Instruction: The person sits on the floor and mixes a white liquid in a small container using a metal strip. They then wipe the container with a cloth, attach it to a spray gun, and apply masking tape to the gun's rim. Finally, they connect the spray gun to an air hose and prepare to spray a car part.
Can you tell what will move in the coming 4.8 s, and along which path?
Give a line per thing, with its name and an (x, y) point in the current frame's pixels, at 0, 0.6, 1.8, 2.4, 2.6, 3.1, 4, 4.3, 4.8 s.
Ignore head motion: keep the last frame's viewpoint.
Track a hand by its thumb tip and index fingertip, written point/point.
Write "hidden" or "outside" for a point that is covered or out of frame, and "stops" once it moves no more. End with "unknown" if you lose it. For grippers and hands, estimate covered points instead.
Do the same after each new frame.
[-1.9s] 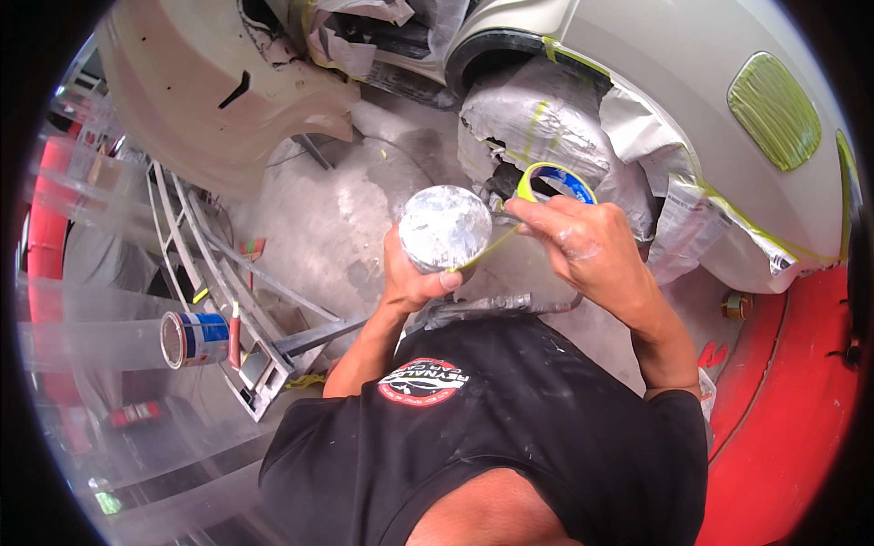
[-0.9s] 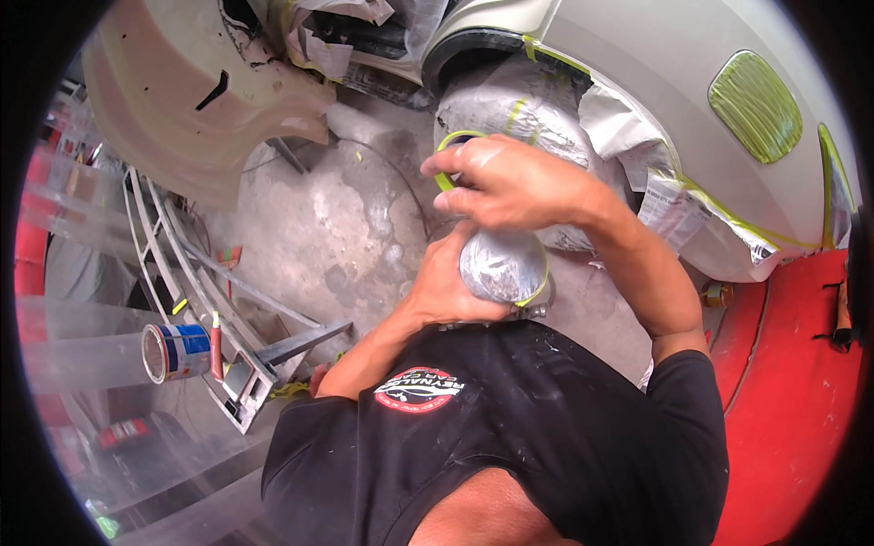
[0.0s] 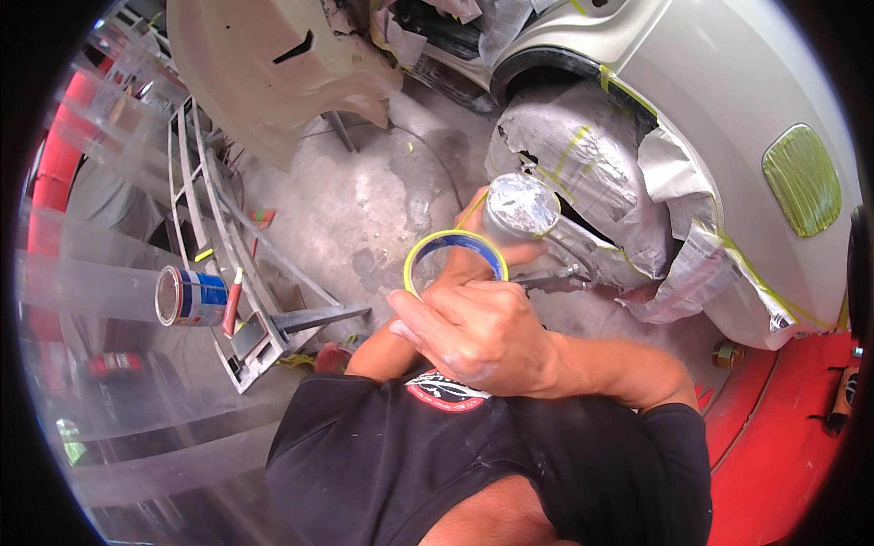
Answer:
spray gun with paint cup: (523, 218) (478, 200) (495, 242) (425, 265) (368, 266) (250, 312) (226, 316) stops
roll of yellow-green masking tape: (456, 269) (568, 239) (567, 228) (409, 229) (336, 233) (240, 243) (198, 229) (200, 241) (190, 245)
dark air hose: (444, 171) hidden (589, 298) hidden hidden hidden (230, 252) (227, 247) (214, 276)
left hand: (539, 248)/(518, 195) (501, 221)/(477, 168) (504, 291)/(492, 198) (452, 294)/(410, 222) (393, 289)/(350, 238) (274, 328)/(233, 298) (235, 305)/(220, 320) (233, 300)/(217, 313) (239, 315)/(209, 307)
right hand: (416, 329)/(409, 299) (543, 268)/(550, 245) (568, 240)/(570, 225) (483, 218)/(483, 208) (412, 231)/(411, 219) (270, 233)/(270, 228) (220, 223)/(218, 227) (221, 232)/(215, 237) (248, 269)/(257, 262)

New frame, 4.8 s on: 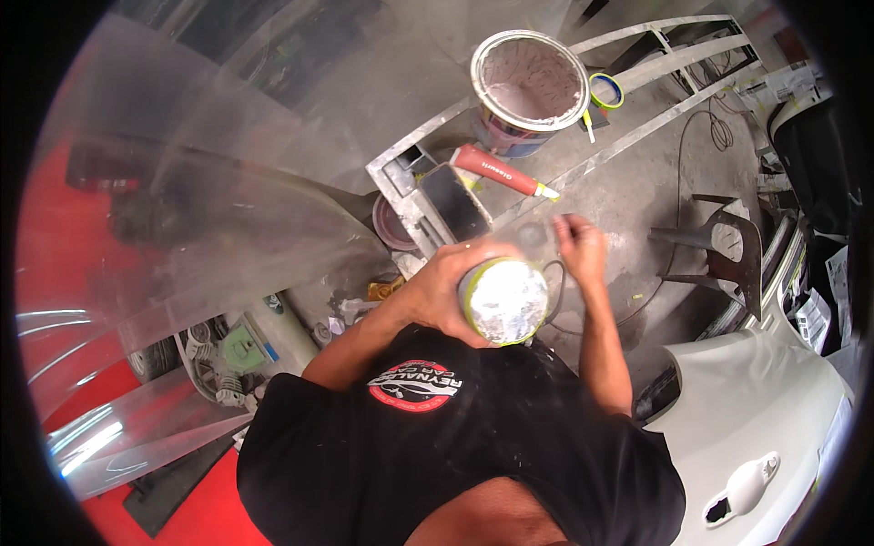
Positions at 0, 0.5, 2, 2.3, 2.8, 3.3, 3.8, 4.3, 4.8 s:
spray gun with paint cup: (503, 302) (352, 278) (369, 265) (385, 269) (551, 336) (587, 312) (599, 323) (629, 328) (678, 339)
dark air hose: (560, 287) hidden hidden hidden hidden hidden hidden (612, 397) (649, 309)
left hand: (491, 337)/(511, 250) (365, 319)/(350, 235) (376, 306)/(372, 227) (390, 312)/(392, 231) (500, 376)/(568, 317) (572, 356)/(606, 272) (596, 365)/(620, 307) (641, 268)/(640, 252) (748, 266)/(725, 275)
right hand: (555, 214)/(562, 219) (445, 215)/(475, 186) (457, 232)/(475, 200) (492, 244)/(516, 220) (507, 386)/(515, 347) (515, 340)/(522, 332) (524, 347)/(546, 331) (578, 358)/(593, 349) (649, 338)/(641, 335)

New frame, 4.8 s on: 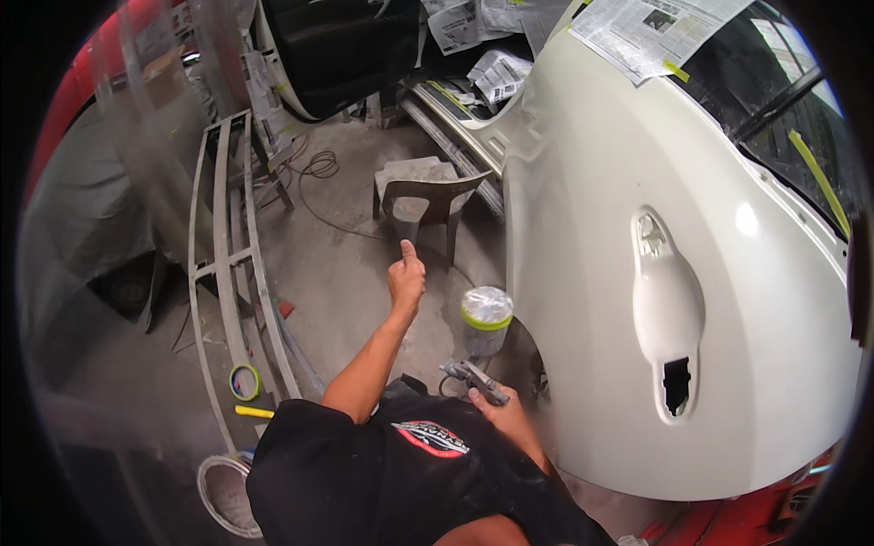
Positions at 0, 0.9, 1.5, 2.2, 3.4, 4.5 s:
spray gun with paint cup: (481, 344) (424, 121) (426, 46) (462, 37) (492, 44) (352, 115)
dark air hose: (444, 386) (375, 206) (365, 124) (388, 89) (437, 57) (371, 103)
left hand: (407, 242)/(418, 272) (382, 195)/(392, 207) (362, 175)/(351, 191) (400, 104)/(392, 111) (452, 64)/(447, 70) (369, 117)/(366, 120)
right hand: (471, 392)/(473, 389) (399, 131)/(388, 148) (406, 52)/(401, 60) (448, 41)/(450, 49) (482, 43)/(476, 54) (369, 112)/(370, 119)

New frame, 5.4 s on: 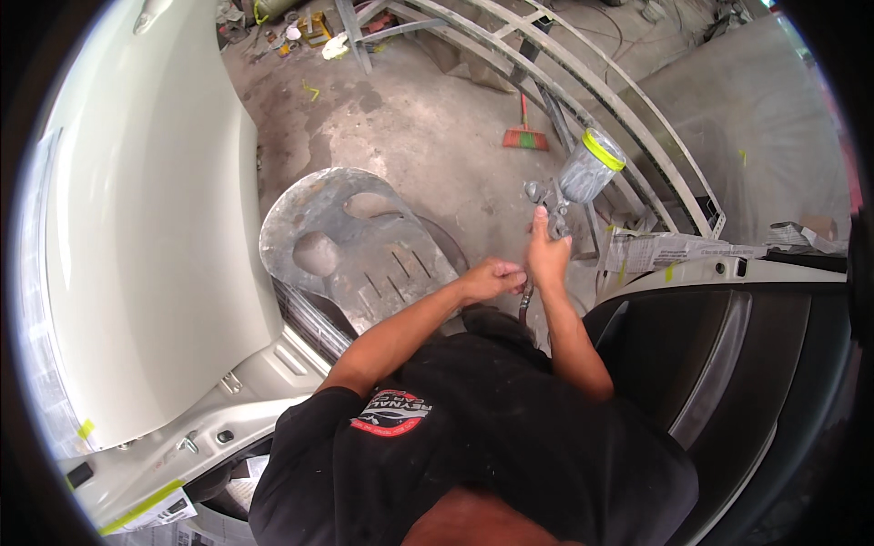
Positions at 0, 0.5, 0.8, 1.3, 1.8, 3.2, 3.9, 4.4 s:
left hand: (524, 279)/(525, 288) (529, 275)/(532, 280) (531, 275)/(534, 277) (528, 274)/(530, 277) (546, 222)/(554, 208) (527, 265)/(533, 268) (526, 264)/(535, 270) (532, 265)/(540, 272)
right hand: (538, 207)/(532, 229) (543, 200)/(535, 225) (549, 201)/(538, 225) (546, 204)/(537, 231) (519, 218)/(517, 234) (544, 195)/(535, 215) stops

